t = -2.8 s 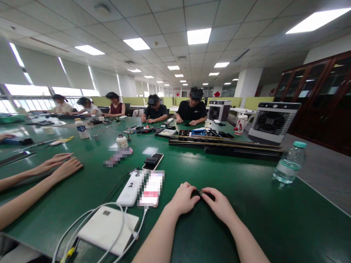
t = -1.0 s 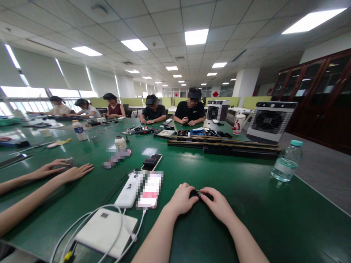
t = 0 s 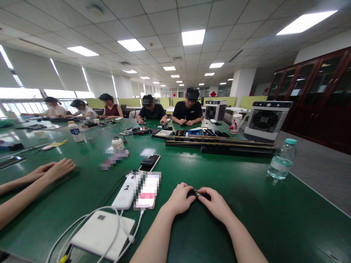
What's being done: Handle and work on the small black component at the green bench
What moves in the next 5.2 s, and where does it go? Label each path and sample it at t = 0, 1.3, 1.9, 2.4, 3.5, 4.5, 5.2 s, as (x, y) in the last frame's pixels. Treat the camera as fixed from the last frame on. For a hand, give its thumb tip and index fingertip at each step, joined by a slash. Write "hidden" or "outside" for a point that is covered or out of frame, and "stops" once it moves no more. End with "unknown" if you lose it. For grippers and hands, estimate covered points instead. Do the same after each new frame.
tiny silver and black insert: (198, 194) (197, 192) (199, 189) (209, 180) (209, 184) (197, 192) (197, 192)
right hand: (200, 197)/(197, 193) (199, 194)/(197, 192) (201, 191)/(198, 187) (210, 182)/(208, 177) (210, 186)/(208, 181) (199, 194)/(196, 192) (200, 194)/(197, 191)

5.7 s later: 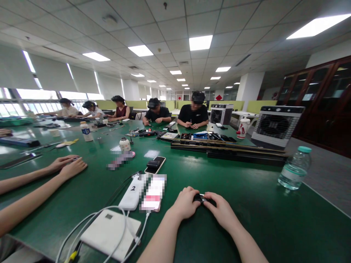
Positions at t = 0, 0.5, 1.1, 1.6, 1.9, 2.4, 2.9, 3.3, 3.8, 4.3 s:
tiny silver and black insert: (203, 198) (203, 198) (203, 198) (205, 197) (205, 198) (205, 198) (212, 191) (226, 183) (216, 189) (204, 197)
right hand: (205, 201)/(202, 198) (205, 202)/(202, 196) (207, 202)/(203, 197) (208, 203)/(205, 196) (208, 202)/(204, 197) (207, 202)/(204, 197) (214, 193)/(211, 188) (227, 186)/(227, 180) (218, 191)/(215, 185) (206, 200)/(203, 196)

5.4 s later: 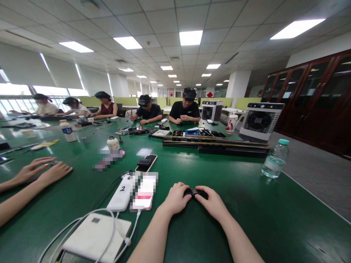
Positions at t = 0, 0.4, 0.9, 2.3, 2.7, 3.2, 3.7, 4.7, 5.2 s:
tiny silver and black insert: (195, 191) (194, 191) (194, 191) (195, 190) (204, 182) (214, 177) (202, 185) (195, 192) (194, 193)
right hand: (197, 195)/(195, 189) (197, 195)/(195, 188) (195, 192)/(194, 189) (197, 190)/(195, 187) (204, 184)/(204, 179) (214, 179)/(214, 174) (204, 187)/(201, 182) (195, 195)/(193, 191) (196, 195)/(194, 191)

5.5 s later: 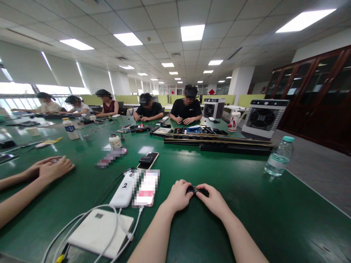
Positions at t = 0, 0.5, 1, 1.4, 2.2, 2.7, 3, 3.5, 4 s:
tiny silver and black insert: (196, 190) (195, 189) (196, 189) (196, 189) (196, 188) (196, 188) (197, 188) (196, 188) (206, 178)
right hand: (198, 192)/(196, 189) (197, 192)/(196, 189) (198, 191)/(196, 188) (198, 192)/(196, 188) (198, 190)/(196, 187) (199, 190)/(196, 187) (198, 190)/(197, 186) (198, 189)/(196, 187) (207, 180)/(206, 177)

